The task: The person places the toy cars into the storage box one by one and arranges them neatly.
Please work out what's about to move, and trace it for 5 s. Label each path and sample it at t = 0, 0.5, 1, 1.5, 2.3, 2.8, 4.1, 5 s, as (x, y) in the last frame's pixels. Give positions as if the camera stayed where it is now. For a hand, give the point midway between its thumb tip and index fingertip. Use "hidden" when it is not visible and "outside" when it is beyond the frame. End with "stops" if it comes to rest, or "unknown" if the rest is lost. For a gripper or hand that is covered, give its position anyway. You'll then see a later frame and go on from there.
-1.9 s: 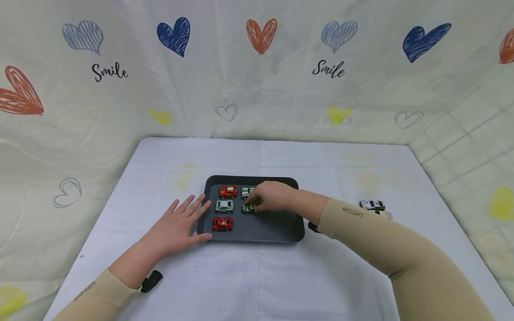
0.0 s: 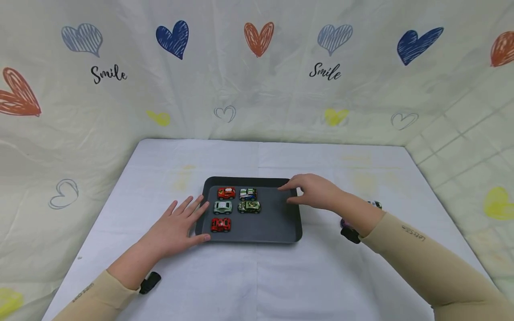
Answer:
purple toy car: (345, 223) (345, 223) (345, 223) (354, 224) (352, 219) (338, 210) (265, 213) (251, 224)
right hand: (291, 198) (330, 211) (354, 221) (359, 227) (359, 221) (344, 212) (269, 216) (256, 227)

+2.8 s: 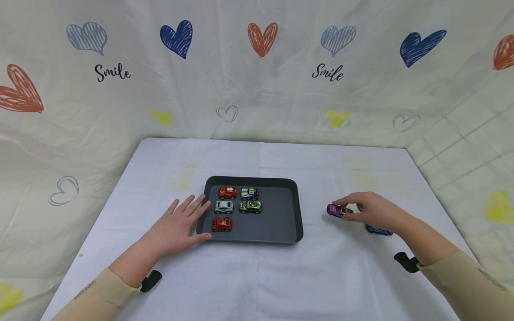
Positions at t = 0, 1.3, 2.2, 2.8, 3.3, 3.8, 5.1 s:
purple toy car: (340, 210) (267, 212) (253, 224) stops
right hand: (346, 213) (271, 216) (257, 227) (253, 226) (253, 225) (256, 218) (328, 202)

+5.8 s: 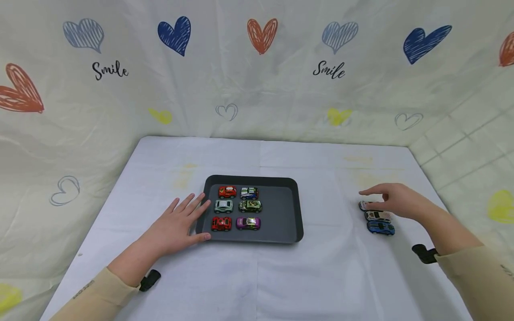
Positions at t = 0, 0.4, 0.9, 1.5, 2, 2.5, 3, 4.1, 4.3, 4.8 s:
white and black toy car: (369, 205) (369, 205) (370, 204) (364, 198) (351, 190) (329, 185) (308, 183) (275, 193) stops
right hand: (370, 202) (376, 204) (377, 206) (371, 200) (356, 192) (335, 186) (314, 183) (281, 195) stops

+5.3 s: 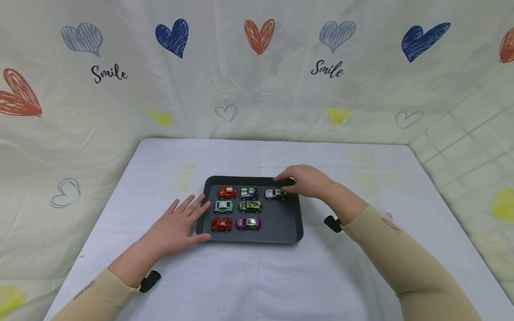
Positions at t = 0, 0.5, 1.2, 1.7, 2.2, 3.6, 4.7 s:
pink and white toy car: (388, 216) (388, 216) (388, 216) (377, 214) (377, 215) (352, 200) (279, 195)
right hand: (285, 187) (312, 191) (364, 207) (382, 215) (385, 217) (359, 200) (288, 196)

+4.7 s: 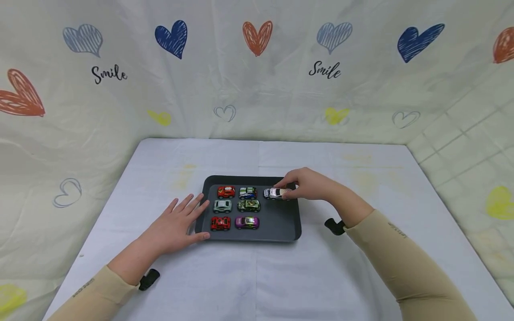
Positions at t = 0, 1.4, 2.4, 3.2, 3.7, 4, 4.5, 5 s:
pink and white toy car: (277, 193) (275, 207) stops
blue toy car: (378, 226) (378, 226) (378, 226) (378, 226) (378, 226) (378, 226) (369, 220) (344, 211)
right hand: (286, 195) (280, 203) (326, 205) (374, 222) (384, 229) (384, 229) (375, 223) (350, 214)

